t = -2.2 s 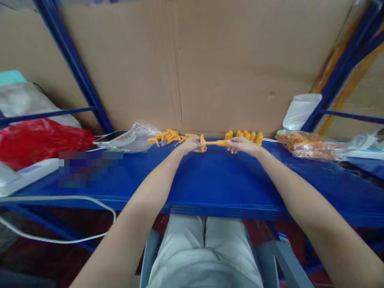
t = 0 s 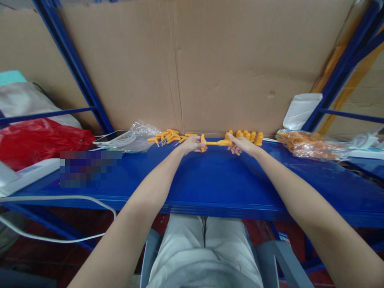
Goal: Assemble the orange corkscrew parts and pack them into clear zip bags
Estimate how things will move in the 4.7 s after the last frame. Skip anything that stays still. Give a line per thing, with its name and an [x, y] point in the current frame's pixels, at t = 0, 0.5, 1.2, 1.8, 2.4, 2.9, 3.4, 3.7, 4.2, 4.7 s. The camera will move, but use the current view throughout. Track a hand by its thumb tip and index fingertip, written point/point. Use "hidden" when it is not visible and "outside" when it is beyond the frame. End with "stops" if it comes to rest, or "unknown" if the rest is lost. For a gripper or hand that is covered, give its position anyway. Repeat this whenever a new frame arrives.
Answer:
left hand: [208, 146]/[205, 143] [207, 144]/[205, 143] [206, 143]/[204, 142] [206, 143]/[205, 142] [207, 144]/[205, 143] [208, 143]/[206, 142] [207, 142]/[205, 142] [207, 142]/[206, 142] [213, 144]/[209, 145] [215, 141]/[212, 140]
right hand: [227, 132]/[229, 149] [226, 133]/[225, 141] [226, 133]/[227, 143] [224, 138]/[227, 144] [224, 137]/[225, 141] [227, 130]/[227, 147] [223, 134]/[226, 145] [224, 134]/[227, 144] [229, 134]/[229, 143] [231, 134]/[232, 141]

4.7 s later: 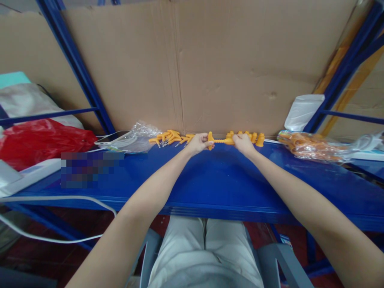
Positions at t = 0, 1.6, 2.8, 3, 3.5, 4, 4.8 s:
left hand: [216, 142]/[213, 141] [213, 140]/[212, 140] [211, 141]/[210, 144] [209, 140]/[208, 143] stops
right hand: [232, 135]/[233, 142] [230, 132]/[224, 143] [230, 133]/[232, 140] [225, 135]/[229, 143] [223, 146]/[226, 144] [224, 145]/[225, 142] [222, 145]/[222, 142]

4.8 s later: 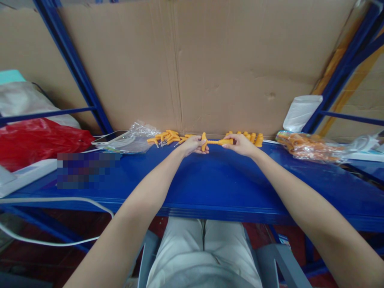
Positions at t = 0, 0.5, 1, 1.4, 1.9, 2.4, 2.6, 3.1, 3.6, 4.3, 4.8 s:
left hand: [206, 142]/[206, 143] [208, 141]/[207, 144] [209, 140]/[207, 142] [208, 142]/[207, 143] [210, 141]/[208, 141] [208, 141]/[206, 142] [209, 142]/[206, 143] [210, 143]/[206, 143] [210, 142]/[207, 142] [215, 143]/[212, 142] [210, 140]/[208, 140]
right hand: [221, 145]/[221, 143] [222, 145]/[221, 142] [222, 144]/[222, 142] [221, 145]/[221, 144] [222, 143]/[224, 146] [221, 143]/[221, 144] [222, 143]/[222, 144] [221, 144]/[222, 145] [221, 141]/[223, 145] [228, 131]/[227, 142] [227, 127]/[229, 142]

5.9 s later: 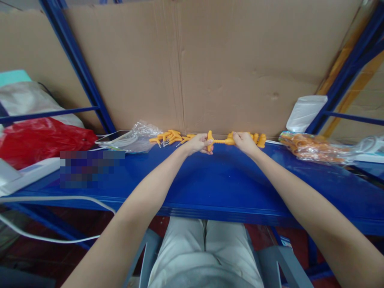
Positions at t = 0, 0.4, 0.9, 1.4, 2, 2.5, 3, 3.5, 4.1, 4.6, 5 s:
right hand: [232, 132]/[237, 142] [233, 133]/[237, 142] [235, 133]/[237, 142] [229, 132]/[233, 144] [228, 143]/[228, 142] [228, 143]/[228, 144] [231, 147]/[232, 147] [228, 143]/[229, 141] stops

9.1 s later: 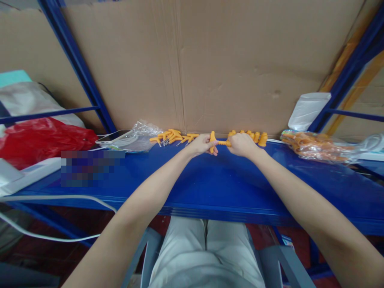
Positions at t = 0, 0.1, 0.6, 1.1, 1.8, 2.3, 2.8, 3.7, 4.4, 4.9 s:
orange T-handle corkscrew: [214, 142] [215, 142] [210, 140] [203, 142] [202, 142] [204, 142] [213, 140] [222, 143] stops
orange corkscrew sleeve: [229, 143] [230, 143] [227, 141] [223, 140] [221, 140] [222, 143] [225, 149] stops
orange T-handle corkscrew: [193, 136] [193, 136] [193, 136] [193, 136] [193, 136] [193, 136] [193, 136] [193, 136] [193, 136] [198, 146]
left hand: [222, 142]/[216, 145] [223, 142]/[217, 144] [215, 137]/[213, 142] [205, 140]/[206, 144] [204, 141]/[204, 143] [208, 143]/[205, 143] [202, 142]/[201, 138] [195, 147]/[194, 142] [191, 145]/[193, 144] [205, 146]/[203, 152]
right hand: [229, 143]/[231, 143] [229, 143]/[231, 143] [226, 142]/[227, 140] [224, 146]/[221, 137] [223, 146]/[223, 141] [225, 148]/[222, 140] [222, 152]/[226, 150] [226, 150]/[231, 154] [226, 151]/[233, 154] [232, 142]/[234, 150]

